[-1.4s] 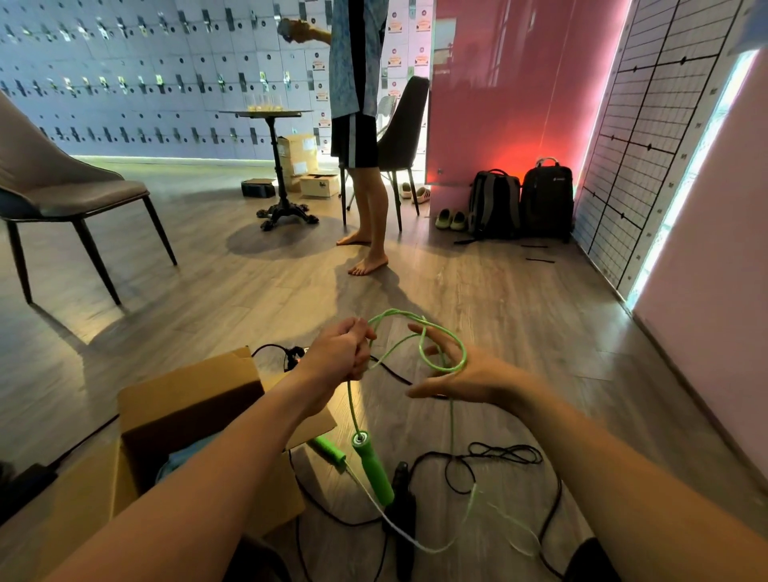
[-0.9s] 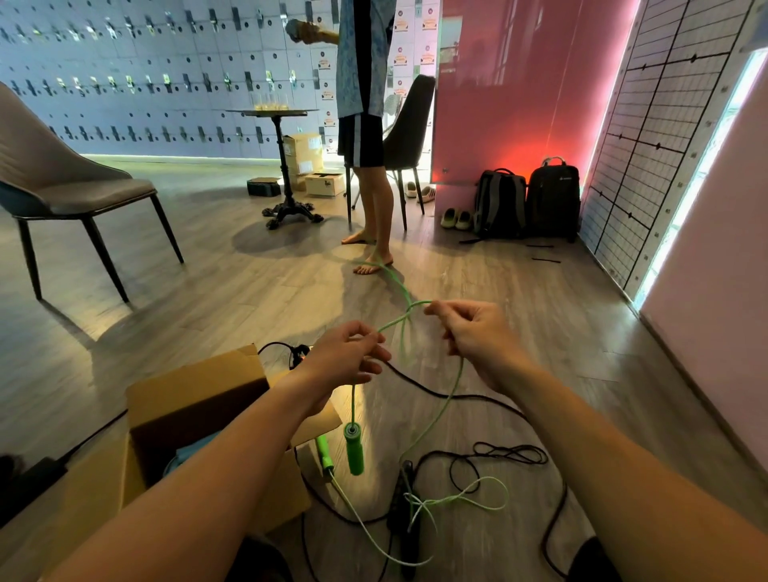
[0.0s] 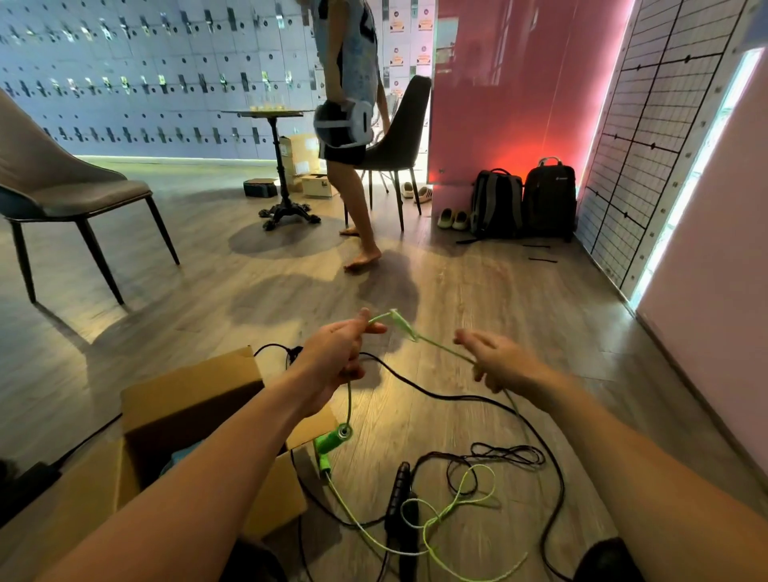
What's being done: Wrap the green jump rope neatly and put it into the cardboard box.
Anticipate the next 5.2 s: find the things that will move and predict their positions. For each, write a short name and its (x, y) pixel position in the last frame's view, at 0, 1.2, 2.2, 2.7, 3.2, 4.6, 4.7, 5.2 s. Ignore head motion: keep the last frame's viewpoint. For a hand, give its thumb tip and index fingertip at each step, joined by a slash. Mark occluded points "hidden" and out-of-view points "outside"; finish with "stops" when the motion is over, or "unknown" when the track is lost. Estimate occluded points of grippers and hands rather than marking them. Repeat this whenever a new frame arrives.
green jump rope: (390, 426) (408, 446) (393, 466) (408, 464) (408, 460) (360, 351) (360, 354) (388, 363)
left hand: (368, 321)/(386, 332) (374, 311)/(386, 324) (389, 326)/(391, 335) (384, 333)/(378, 361) (407, 345)/(386, 364) (298, 286)/(304, 283) (329, 299)/(340, 306) (400, 303)/(416, 346)
right hand: (453, 338)/(449, 345) (428, 333)/(414, 333) (400, 354)/(395, 360) (501, 300)/(490, 315) (426, 311)/(418, 335) (422, 329)/(440, 356) (434, 312)/(438, 335) (445, 297)/(447, 320)

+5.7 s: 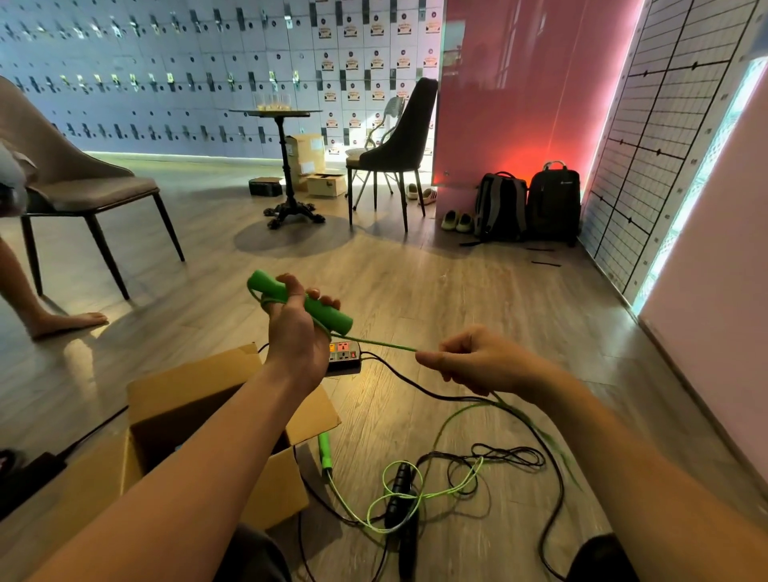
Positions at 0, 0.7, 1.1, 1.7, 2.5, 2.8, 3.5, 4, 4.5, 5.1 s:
green jump rope: (342, 328) (388, 383) (366, 339) (380, 382) (370, 360) (355, 376) (336, 312) (375, 375) (364, 329) (329, 296)
left hand: (295, 276)/(301, 282) (398, 316)/(411, 379) (338, 272)/(363, 279) (332, 300)/(331, 297) (386, 367)/(364, 394) (374, 335)/(366, 385) (303, 274)/(315, 270) (387, 313)/(398, 384) (351, 269)/(380, 293) (344, 282)/(353, 293)
right hand: (418, 356)/(442, 382) (434, 318)/(427, 325) (436, 338)/(419, 335) (429, 351)/(416, 340) (447, 304)/(466, 343) (459, 308)/(467, 326) (395, 367)/(413, 390) (409, 323)/(416, 323) (403, 320)/(423, 358) (421, 333)/(430, 349)

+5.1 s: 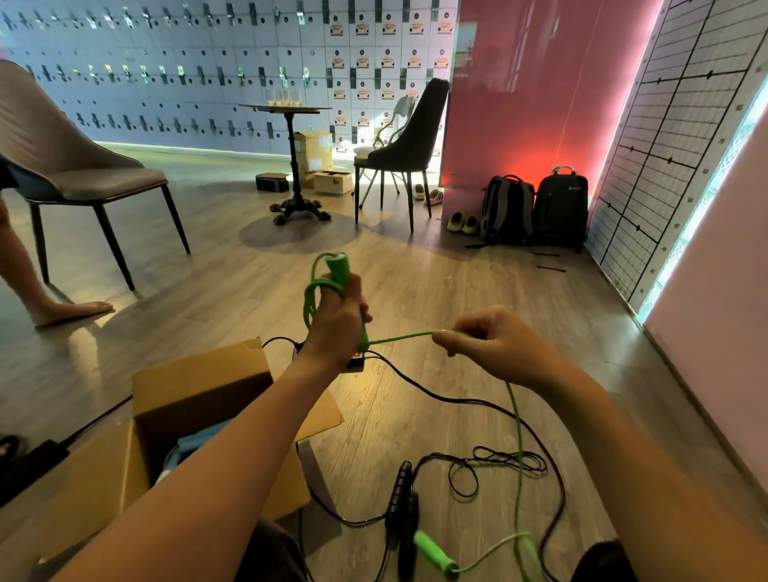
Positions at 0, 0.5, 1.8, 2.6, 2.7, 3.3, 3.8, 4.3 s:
green jump rope: (342, 294) (399, 365) (385, 377) (314, 295) (323, 305) (339, 336) (341, 300) (330, 291)
left hand: (357, 280)/(366, 292) (419, 300)/(428, 364) (407, 308)/(396, 376) (271, 263)/(298, 260) (284, 268)/(307, 269) (338, 282)/(356, 326) (303, 270)/(331, 264) (362, 284)/(362, 288)
right hand: (434, 334)/(442, 350) (441, 306)/(465, 335) (444, 294)/(476, 343) (423, 338)/(439, 369) (426, 334)/(428, 360) (492, 334)/(485, 350) (420, 323)/(432, 341) (416, 347)/(399, 347)

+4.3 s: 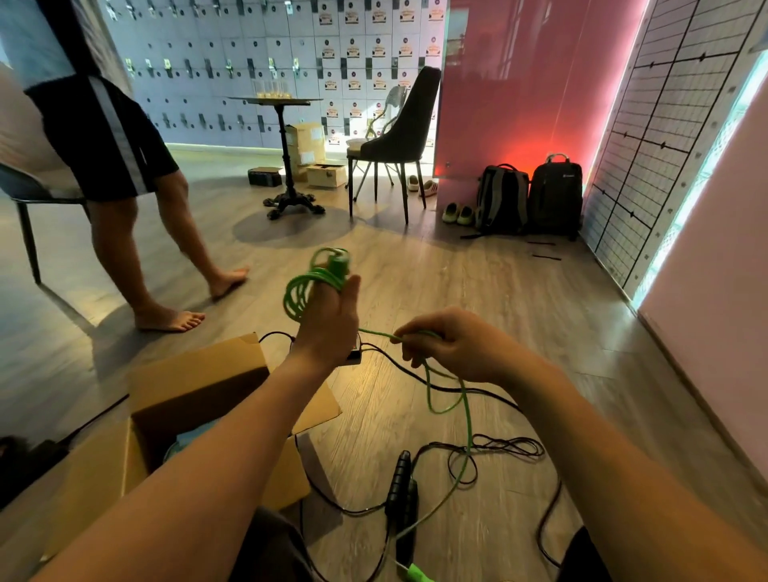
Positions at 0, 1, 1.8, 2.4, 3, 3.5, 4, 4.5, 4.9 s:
green jump rope: (322, 282) (293, 293) (392, 367) (331, 309) (388, 359) (316, 292) (385, 370) (376, 334) (337, 324)
left hand: (353, 274)/(354, 279) (242, 275)/(276, 266) (405, 299)/(418, 375) (302, 263)/(325, 268) (396, 284)/(414, 357) (279, 265)/(303, 264) (407, 309)/(412, 371) (357, 259)/(366, 290) (303, 255)/(303, 274)
right hand: (409, 336)/(392, 336) (444, 296)/(453, 333) (455, 271)/(453, 304) (404, 320)/(419, 350) (432, 280)/(437, 305) (402, 337)/(431, 367) (426, 300)/(427, 313) (402, 322)/(409, 358) (382, 352)/(369, 320)

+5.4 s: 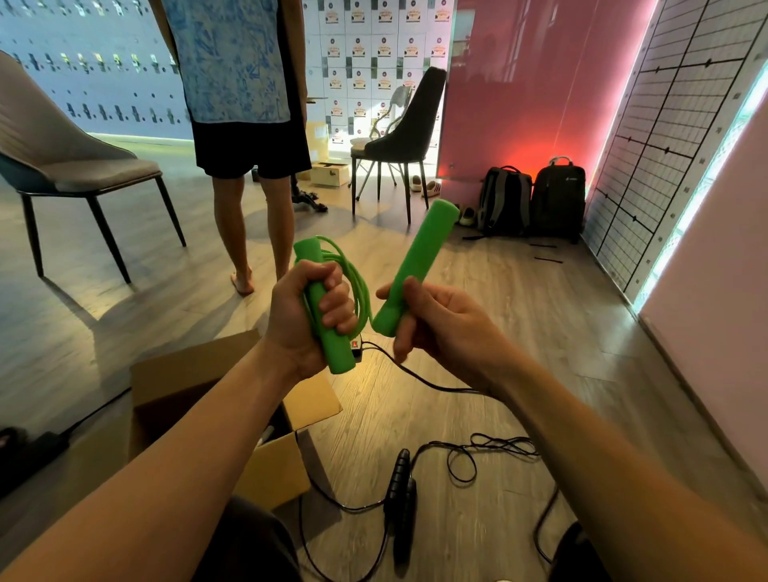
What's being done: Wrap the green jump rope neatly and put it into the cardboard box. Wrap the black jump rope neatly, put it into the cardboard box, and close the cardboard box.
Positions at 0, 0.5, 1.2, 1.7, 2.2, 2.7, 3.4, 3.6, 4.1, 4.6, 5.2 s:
green jump rope: (358, 300) (358, 304) (270, 361) (247, 423) (265, 460) (250, 454) (235, 438) stops
black jump rope: (403, 492) (403, 492) (403, 492) (403, 492) (403, 492) (403, 492) (404, 501) (402, 502) (422, 437) (431, 348) (433, 370)
left hand: (334, 267)/(330, 284) (351, 278)/(351, 303) (252, 346)/(249, 340) (233, 417)/(228, 403) (260, 452)/(245, 447) (239, 452)/(239, 445) (404, 506)/(399, 499) (412, 503)/(398, 494) (427, 438)/(429, 425) (472, 305)/(475, 301) (426, 320)/(430, 329)
right hand: (409, 288)/(380, 304) (371, 279)/(357, 305) (264, 354)/(270, 344) (240, 410)/(252, 404) (262, 451)/(272, 452) (306, 420)/(305, 419) (423, 499)/(415, 488) (409, 491)/(415, 488) (421, 410)/(422, 428) (474, 291)/(466, 295) (523, 311)/(512, 323)

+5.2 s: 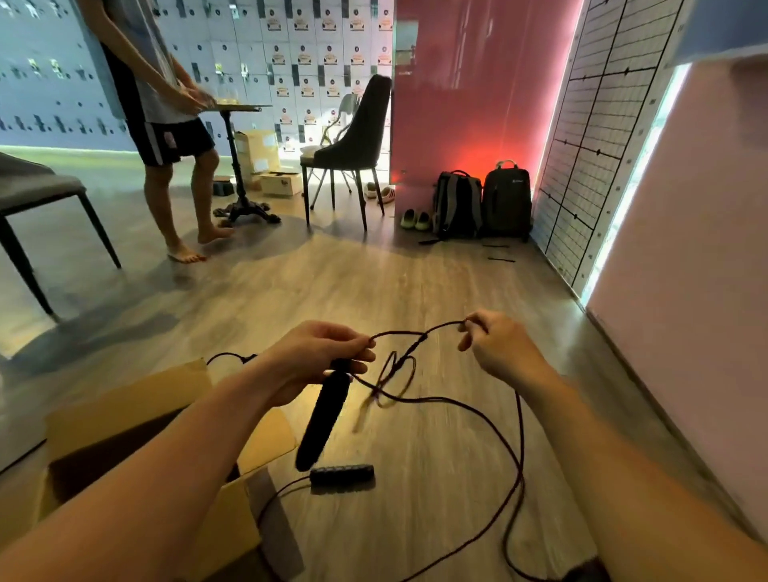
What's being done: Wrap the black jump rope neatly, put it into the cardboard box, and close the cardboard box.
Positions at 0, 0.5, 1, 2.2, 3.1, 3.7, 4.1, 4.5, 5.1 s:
black jump rope: (384, 390) (382, 412) (365, 416) (376, 429) (358, 444) (362, 450) (350, 442) (374, 444) (372, 431)
left hand: (366, 341)/(372, 350) (385, 352)/(399, 371) (377, 347)/(389, 363) (383, 334)/(390, 351) (361, 330)/(373, 348) (372, 335)/(383, 338) (356, 337)/(373, 319) (388, 345)/(392, 332) (394, 338)/(398, 334)
right hand: (469, 322)/(459, 334) (459, 348)/(436, 341) (393, 341)/(389, 353) (416, 348)/(394, 316) (456, 313)/(445, 329) (417, 294)/(415, 320) (493, 345)/(481, 341) (392, 331)/(381, 336) (395, 327)/(384, 331)

